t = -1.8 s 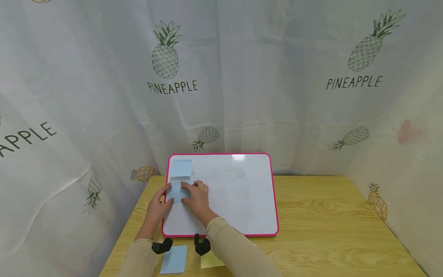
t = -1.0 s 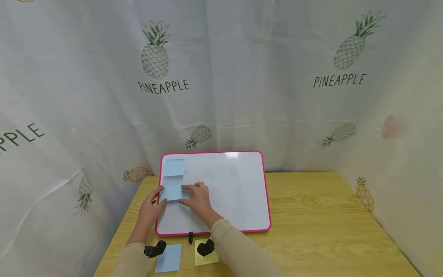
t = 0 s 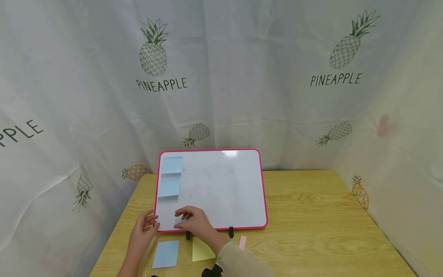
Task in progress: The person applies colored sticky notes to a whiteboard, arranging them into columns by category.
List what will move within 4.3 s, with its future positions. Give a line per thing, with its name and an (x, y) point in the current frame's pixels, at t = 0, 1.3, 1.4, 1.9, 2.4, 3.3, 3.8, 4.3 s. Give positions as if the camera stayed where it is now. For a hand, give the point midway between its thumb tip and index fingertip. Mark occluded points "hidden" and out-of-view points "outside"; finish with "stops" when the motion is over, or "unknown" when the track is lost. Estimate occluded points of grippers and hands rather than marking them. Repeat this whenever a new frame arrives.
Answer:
left hand: (154, 220) (165, 267) (165, 266) (165, 263) (165, 263) (164, 262) (159, 259) (165, 267)
right hand: (173, 223) (170, 262) (170, 263) (169, 266) (171, 264) (175, 258) stops

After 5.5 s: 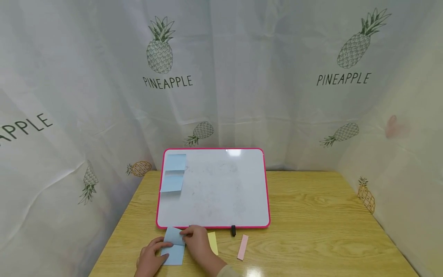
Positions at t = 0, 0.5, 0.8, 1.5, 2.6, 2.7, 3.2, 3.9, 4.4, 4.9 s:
light blue sticky note: (174, 236) (174, 235) (174, 234) (176, 232) (183, 214) (182, 214) (180, 209) (169, 201) (169, 204) (170, 207)
left hand: (169, 256) (169, 255) (168, 255) (169, 256) (168, 254) (168, 254) (163, 247) (153, 211) (158, 207) (162, 210)
right hand: (181, 241) (180, 239) (180, 237) (182, 233) (189, 214) (189, 213) (186, 208) (176, 209) (174, 213) (173, 217)

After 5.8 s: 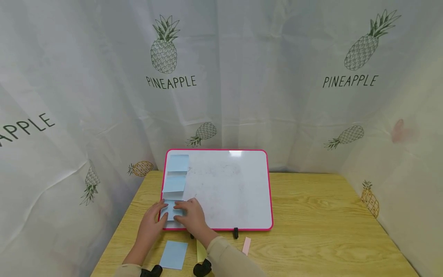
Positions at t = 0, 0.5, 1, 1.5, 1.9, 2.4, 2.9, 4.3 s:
left hand: (166, 213) (170, 212) (169, 212) (167, 212) (166, 214) (167, 215) (182, 218) (205, 263)
right hand: (172, 216) (172, 214) (175, 212) (179, 213) (182, 213) (189, 216) (197, 226) (207, 264)

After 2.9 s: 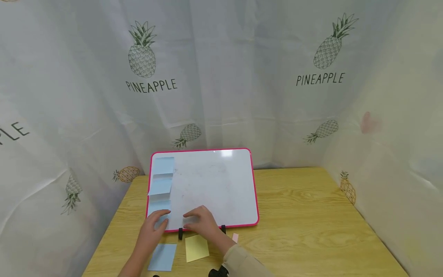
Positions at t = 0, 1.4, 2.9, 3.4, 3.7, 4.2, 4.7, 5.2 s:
yellow sticky note: (197, 248) (197, 248) (195, 248) (194, 245) (194, 245) (194, 245) (196, 240) (196, 237)
left hand: (168, 219) (192, 261) (190, 259) (189, 257) (189, 257) (187, 254) (187, 255) (191, 257)
right hand: (183, 225) (194, 262) (198, 256) (199, 251) (198, 252) (198, 249) (200, 243) (201, 238)

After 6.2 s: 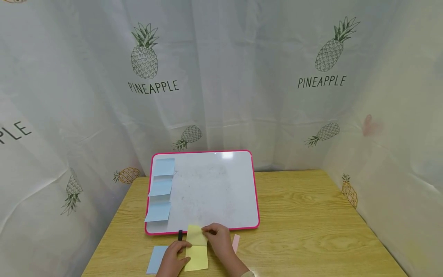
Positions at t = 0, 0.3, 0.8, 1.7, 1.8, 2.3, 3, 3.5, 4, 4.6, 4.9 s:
yellow sticky note: (197, 235) (197, 235) (199, 233) (202, 228) (202, 227) (205, 222) (204, 200) (201, 174) (196, 164) (191, 164) (192, 165)
left hand: (191, 257) (191, 257) (191, 257) (192, 257) (192, 257) (192, 258) (188, 249) (194, 213) (182, 173) (181, 166) (183, 168)
right hand: (202, 235) (202, 235) (205, 233) (209, 229) (210, 229) (213, 226) (211, 203) (207, 179) (200, 171) (194, 171) (194, 171)

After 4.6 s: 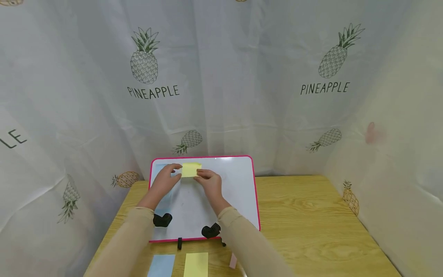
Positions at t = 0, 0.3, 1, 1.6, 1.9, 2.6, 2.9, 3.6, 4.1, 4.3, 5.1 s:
left hand: (181, 172) (183, 174) (187, 175) (188, 172) (188, 172) (186, 174) (185, 176) (188, 193) (189, 213) (189, 221) (193, 257)
right hand: (195, 177) (195, 177) (193, 181) (191, 178) (193, 176) (199, 175) (200, 175) (197, 189) (199, 212) (199, 222) (200, 266)

